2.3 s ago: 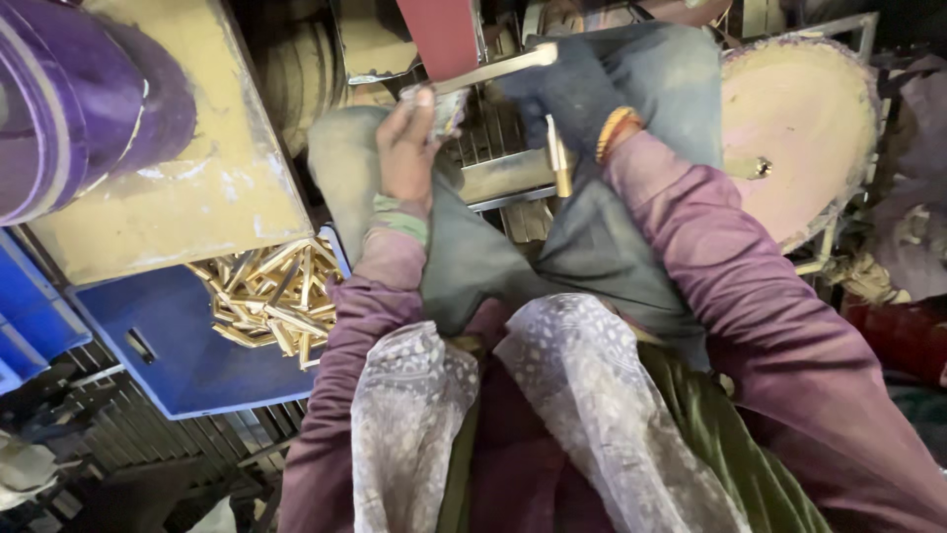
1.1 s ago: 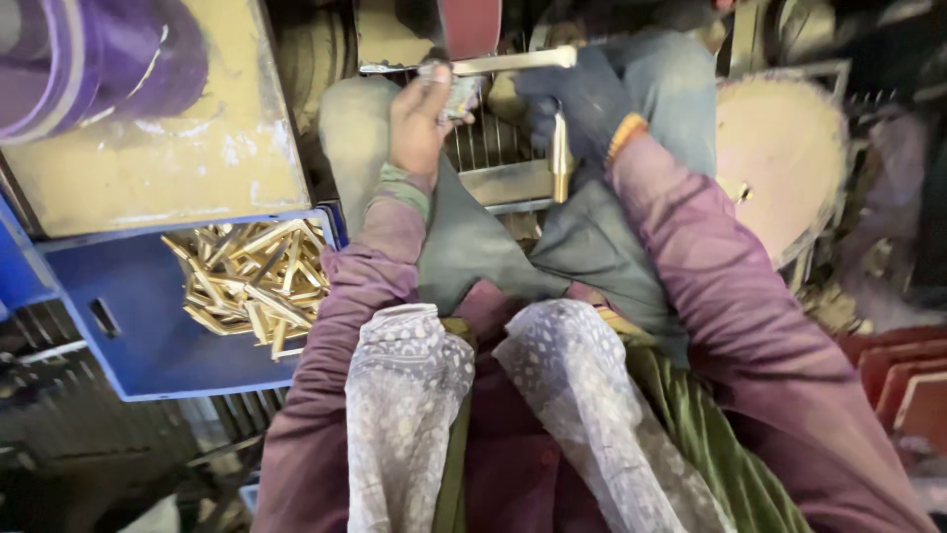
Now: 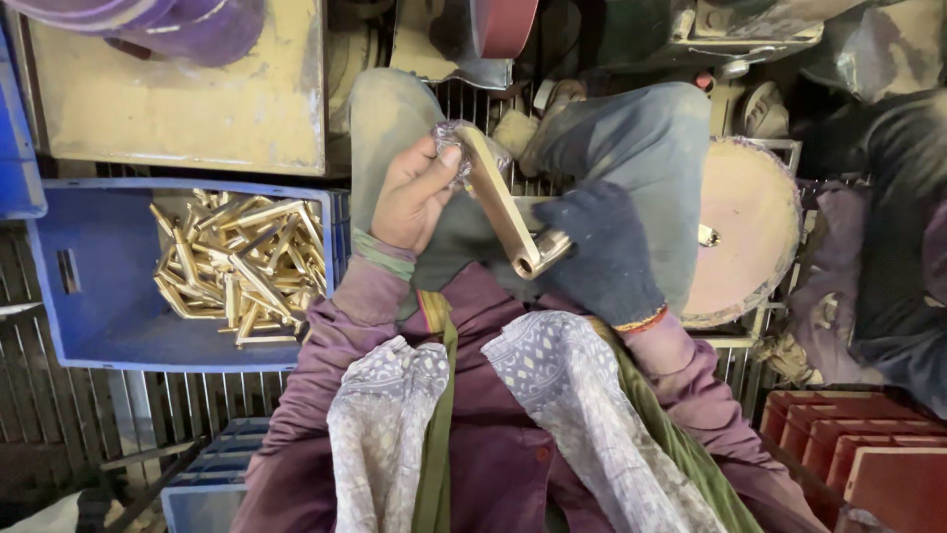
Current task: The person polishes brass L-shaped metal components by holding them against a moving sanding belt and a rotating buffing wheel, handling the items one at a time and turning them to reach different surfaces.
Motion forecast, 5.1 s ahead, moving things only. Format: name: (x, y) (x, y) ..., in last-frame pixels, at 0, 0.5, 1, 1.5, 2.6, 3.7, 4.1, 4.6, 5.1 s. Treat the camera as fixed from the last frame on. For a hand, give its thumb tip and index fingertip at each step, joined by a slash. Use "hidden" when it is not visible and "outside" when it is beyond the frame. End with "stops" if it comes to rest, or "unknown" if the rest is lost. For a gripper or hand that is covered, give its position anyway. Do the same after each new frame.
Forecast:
brass L-shaped handle: (506, 219) (525, 148) (512, 108) (511, 100) (497, 97) (547, 209) (538, 214) (435, 249) (229, 235)
small patterned cloth pad: (453, 148) (484, 124) (479, 105) (481, 110) (472, 110) (492, 156) (477, 161) (353, 206) hidden
left hand: (447, 154)/(471, 141) (482, 104)/(500, 107) (475, 82)/(490, 87) (473, 88)/(487, 92) (467, 98)/(482, 99) (483, 171)/(501, 137) (468, 180)/(482, 144) (364, 226)/(372, 203) (218, 244)/(202, 224)
right hand: (539, 251)/(542, 218) (569, 170)/(590, 161) (552, 118)/(568, 107) (547, 105)/(563, 91) (523, 98)/(550, 94) (605, 181)/(605, 171) (582, 193)/(583, 183) (476, 237)/(468, 208) (516, 242)/(515, 225)

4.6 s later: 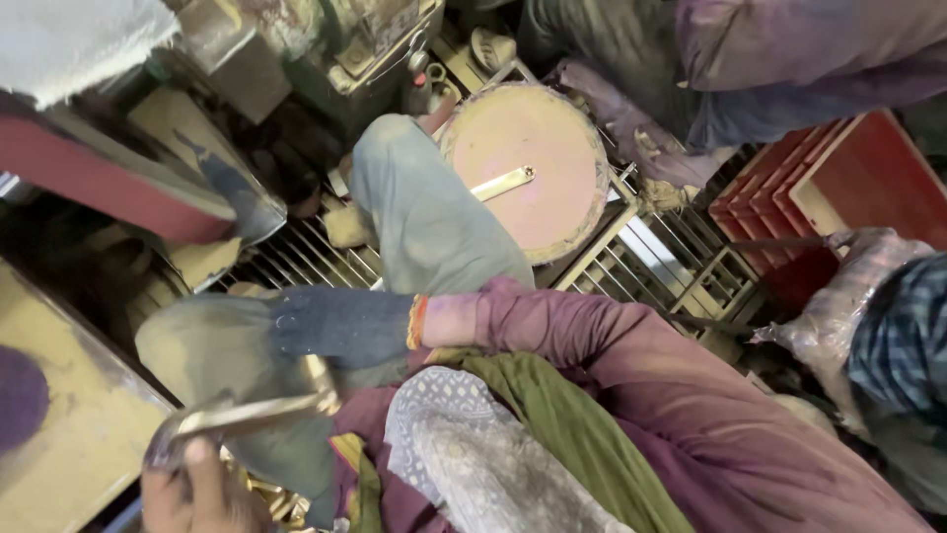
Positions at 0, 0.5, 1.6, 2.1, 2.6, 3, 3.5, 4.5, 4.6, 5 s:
brass L-shaped handle: (274, 409) (118, 526) outside stops
brass L-shaped handle: (500, 184) (500, 184) hidden hidden hidden hidden hidden (489, 200) (485, 206) (477, 191)
small patterned cloth pad: (178, 434) hidden hidden (180, 492) (176, 436) (175, 439) (158, 450) (196, 395) (193, 398) (182, 427)
left hand: (198, 442)/(199, 414) outside outside (168, 485)/(184, 482) (162, 415)/(169, 419) (165, 419)/(174, 423) (162, 416)/(162, 417) (172, 355)/(159, 369) (165, 354)/(154, 368) (158, 391)/(157, 397)
right hand: (315, 363)/(287, 348) (375, 325)/(366, 311) (327, 356)/(316, 347) (322, 293)/(319, 271) (356, 214)/(353, 177) (359, 216)/(357, 182) (366, 201)/(367, 167) (510, 196)/(505, 190) (504, 194)/(499, 194) (502, 199)/(498, 193)

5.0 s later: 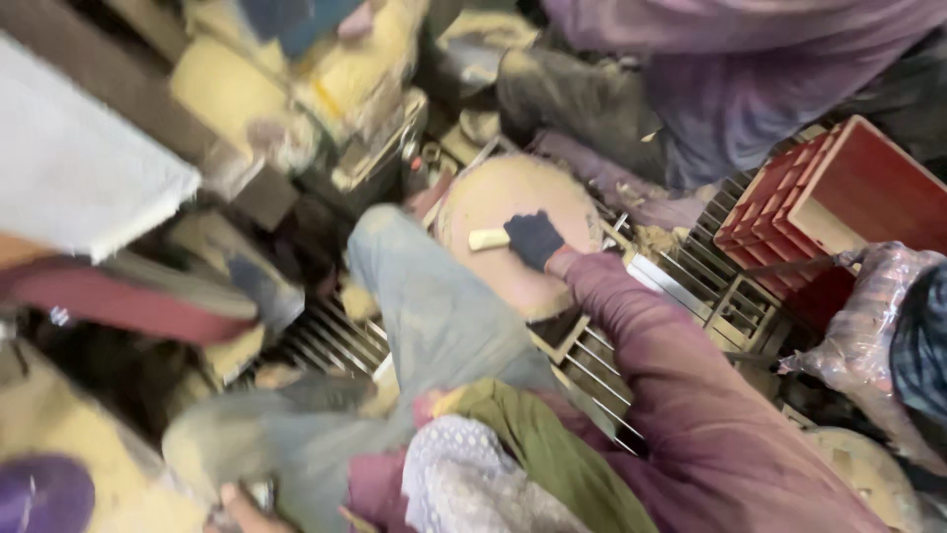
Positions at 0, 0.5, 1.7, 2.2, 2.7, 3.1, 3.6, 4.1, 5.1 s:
brass L-shaped handle: (491, 238) (489, 233) (492, 179) (460, 233) (467, 219) (353, 262) (296, 403) (246, 364) (236, 341)
small patterned cloth pad: (254, 497) (249, 499) (226, 478) (249, 481) (229, 478) (277, 418) (238, 428) (208, 427) (186, 400)
left hand: (231, 467)/(232, 473) (227, 485)/(232, 483) (210, 460)/(221, 470) (227, 466)/(236, 469) (209, 463)/(218, 468) (236, 416)/(261, 400) (218, 452)/(238, 416) (187, 435)/(209, 408) (194, 389)/(187, 388)
right hand: (517, 240)/(513, 236) (509, 254)/(504, 224) (510, 207)/(518, 183) (470, 259)/(481, 249) (476, 239)/(487, 234) (387, 289)/(379, 257) (329, 408)/(312, 374) (266, 356)/(259, 347) (261, 354)/(270, 340)

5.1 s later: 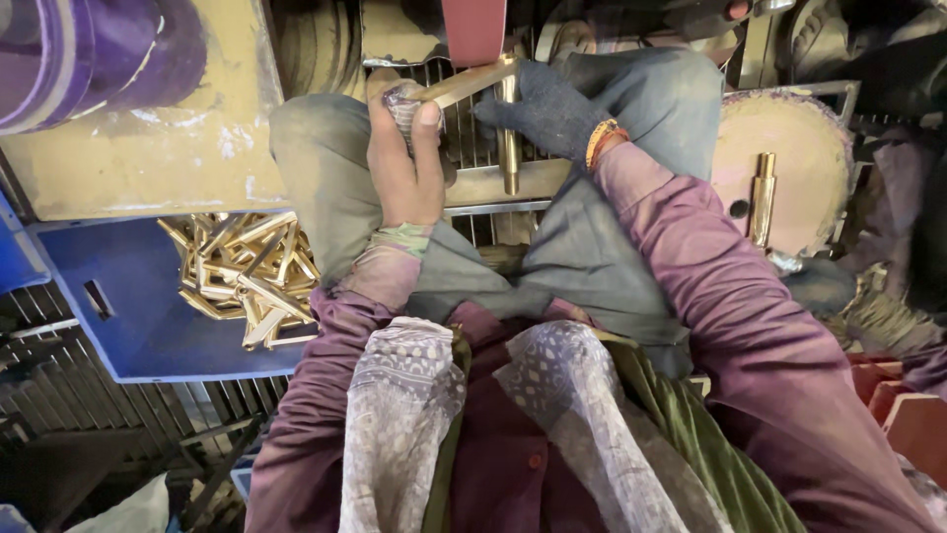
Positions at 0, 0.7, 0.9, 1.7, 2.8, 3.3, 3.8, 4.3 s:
brass L-shaped handle: (476, 81) (469, 78) (469, 77) (476, 90) (532, 247) (506, 170) (478, 87) (471, 85)
small patterned cloth pad: (405, 107) (406, 106) (414, 104) (464, 105) (428, 292) (422, 197) (411, 118) (408, 112)
left hand: (426, 105)/(409, 92) (388, 84)/(404, 82) (387, 76)/(411, 82) (440, 72)/(468, 85) (463, 315)/(449, 258) (431, 208)/(432, 174) (385, 95)/(409, 92) (375, 87)/(398, 86)
right hand: (477, 113)/(485, 101) (482, 110)/(494, 107) (481, 109)/(498, 108) (455, 155)/(486, 131) (561, 224)/(554, 181) (533, 180)/(545, 146) (494, 126)/(506, 114) (487, 118)/(491, 107)

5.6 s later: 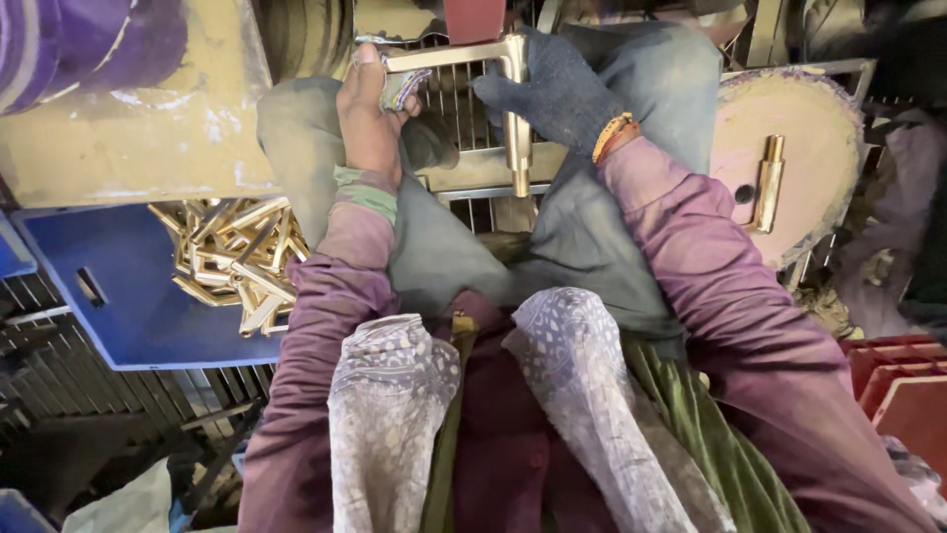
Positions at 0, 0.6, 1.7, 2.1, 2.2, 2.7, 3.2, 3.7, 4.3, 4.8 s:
brass L-shaped handle: (466, 55) (497, 209) (542, 69) (531, 56) (525, 53) (516, 48) (475, 53) (512, 50) (531, 46) (548, 47)
small patterned cloth pad: (398, 87) (424, 143) (468, 89) (470, 83) (465, 79) (459, 80) (423, 90) (458, 83) (470, 77) (489, 76)
left hand: (363, 50)/(393, 52) (409, 153)/(439, 122) (465, 97)/(483, 72) (461, 72)/(479, 64) (456, 71)/(472, 62) (447, 69)/(459, 59) (413, 74)/(426, 68) (446, 68)/(459, 62) (457, 63)/(470, 59) (472, 63)/(486, 58)
right hand: (478, 91)/(489, 76) (512, 279)/(525, 222) (567, 108)/(562, 68) (551, 85)/(545, 49) (544, 79)/(542, 52) (531, 70)/(538, 70) (490, 73)/(493, 70) (526, 68)/(536, 72) (541, 60)/(551, 70) (557, 65)/(564, 73)

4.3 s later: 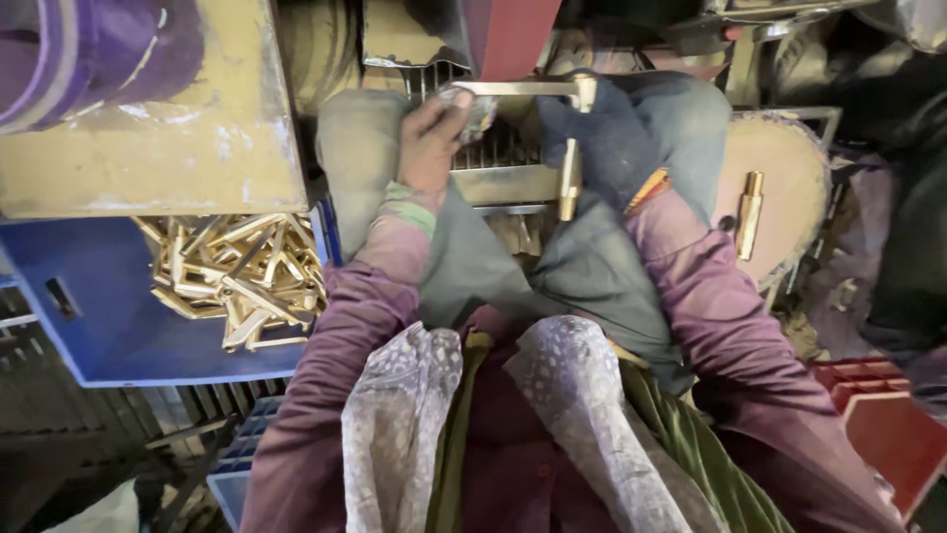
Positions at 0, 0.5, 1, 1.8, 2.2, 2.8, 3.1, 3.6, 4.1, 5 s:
brass L-shaped handle: (533, 89) (548, 90) (524, 90) (553, 89) (509, 89) (485, 93) (548, 87) (544, 88) (497, 92) (557, 83)
small patterned cloth pad: (472, 114) (490, 114) (470, 116) (496, 112) (455, 116) (435, 123) (492, 111) (487, 112) (444, 121) (498, 105)
left hand: (461, 101)/(472, 97) (475, 101)/(488, 97) (458, 104)/(469, 98) (479, 98)/(490, 96) (444, 103)/(455, 98) (422, 108)/(437, 105) (474, 96)/(487, 96) (472, 95)/(487, 96) (431, 105)/(444, 103) (486, 87)/(503, 88)
right hand: (544, 103)/(553, 112) (559, 108)/(564, 116) (539, 105)/(546, 113) (559, 102)/(567, 116) (524, 105)/(525, 113) (497, 109)/(507, 119) (551, 106)/(559, 111) (553, 105)/(558, 111) (507, 109)/(517, 117) (562, 103)/(572, 113)

